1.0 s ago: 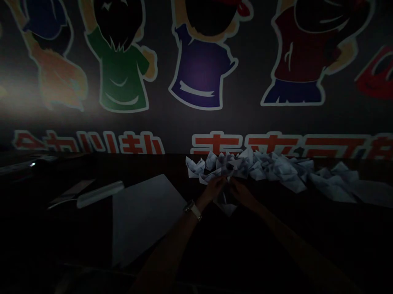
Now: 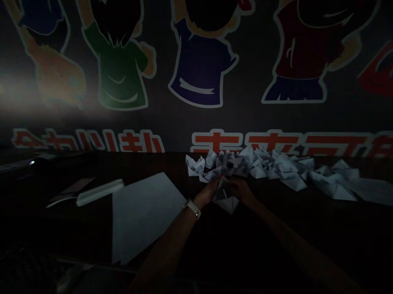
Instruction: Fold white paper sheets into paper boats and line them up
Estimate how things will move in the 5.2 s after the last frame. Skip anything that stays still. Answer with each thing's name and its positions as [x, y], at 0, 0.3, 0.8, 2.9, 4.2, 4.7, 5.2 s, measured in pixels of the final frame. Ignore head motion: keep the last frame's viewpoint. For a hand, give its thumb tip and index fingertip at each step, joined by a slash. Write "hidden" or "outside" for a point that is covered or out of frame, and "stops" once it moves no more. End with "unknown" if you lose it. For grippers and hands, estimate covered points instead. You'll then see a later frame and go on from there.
white folded paper boat: [227, 197] [229, 200] [231, 204] [234, 199] [225, 195] [228, 186] [225, 176]
left hand: [224, 174]/[228, 180] [228, 181]/[231, 180] [227, 193]/[233, 189] [227, 178]/[228, 183] [224, 176]/[226, 178] [218, 172]/[221, 171] [227, 181]/[221, 172]
right hand: [228, 186]/[222, 185] [229, 185]/[224, 185] [228, 183]/[225, 186] [229, 178]/[226, 178] [225, 184]/[224, 189] [229, 179]/[223, 184] unknown

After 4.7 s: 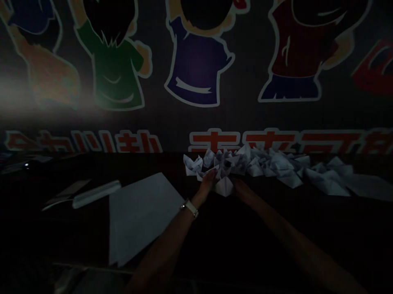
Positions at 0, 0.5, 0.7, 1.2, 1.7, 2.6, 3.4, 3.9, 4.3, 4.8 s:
white folded paper boat: [224, 185] [222, 175] [222, 180] [222, 187] [219, 173] [282, 165] [289, 169] stops
left hand: [215, 171]/[218, 171] [225, 180]/[219, 171] [221, 181]/[219, 175] [211, 180]/[213, 177] [204, 173]/[204, 172] [227, 194]/[230, 193] unknown

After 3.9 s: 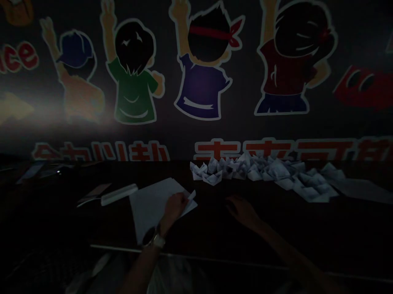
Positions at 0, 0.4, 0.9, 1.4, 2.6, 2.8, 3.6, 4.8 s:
white paper sheet: [160, 207] [161, 207] [167, 210] [210, 202] [257, 251] [255, 249] [253, 242] [252, 257]
right hand: [229, 206]/[225, 201] [215, 208]/[212, 203] [207, 206]/[205, 201] [220, 194]/[211, 192] [262, 243]/[262, 235] [260, 237]/[259, 235] [258, 232]/[259, 227] [270, 216]/[270, 221]

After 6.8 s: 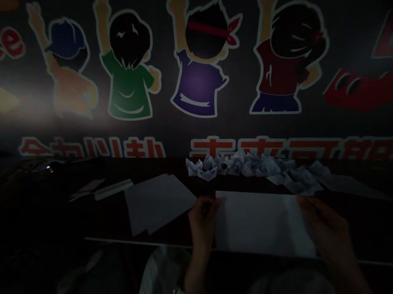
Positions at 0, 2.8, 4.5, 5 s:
white paper sheet: [263, 225] [234, 212] [249, 241] [236, 227]

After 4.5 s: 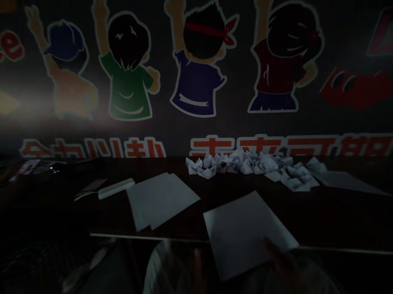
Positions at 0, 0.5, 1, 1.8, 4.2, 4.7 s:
white paper sheet: [247, 233] [234, 220] [234, 218] [248, 221] [263, 244] [271, 245]
right hand: [274, 269]/[267, 248] [254, 244]/[248, 218] [241, 258]/[241, 223] [266, 214]/[264, 212] [267, 209]/[267, 212] [273, 211]/[274, 212]

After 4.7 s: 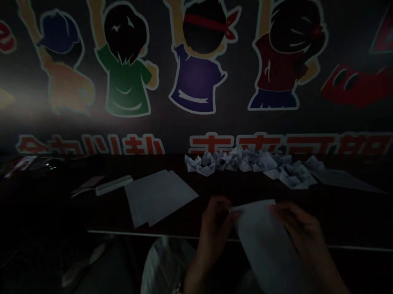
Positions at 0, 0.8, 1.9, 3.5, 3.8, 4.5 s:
white paper sheet: [269, 243] [266, 244] [259, 242] [229, 204] [237, 208] [235, 201]
left hand: [236, 212]/[231, 205] [240, 214]/[233, 211] [235, 204]/[237, 220] [205, 208]/[211, 214] [211, 215]/[216, 215] [251, 216]/[228, 178]
right hand: [272, 209]/[273, 211] [271, 211]/[273, 213] [272, 209]/[272, 212] [269, 198]/[254, 194] [262, 198]/[252, 194] [243, 196]/[237, 195]

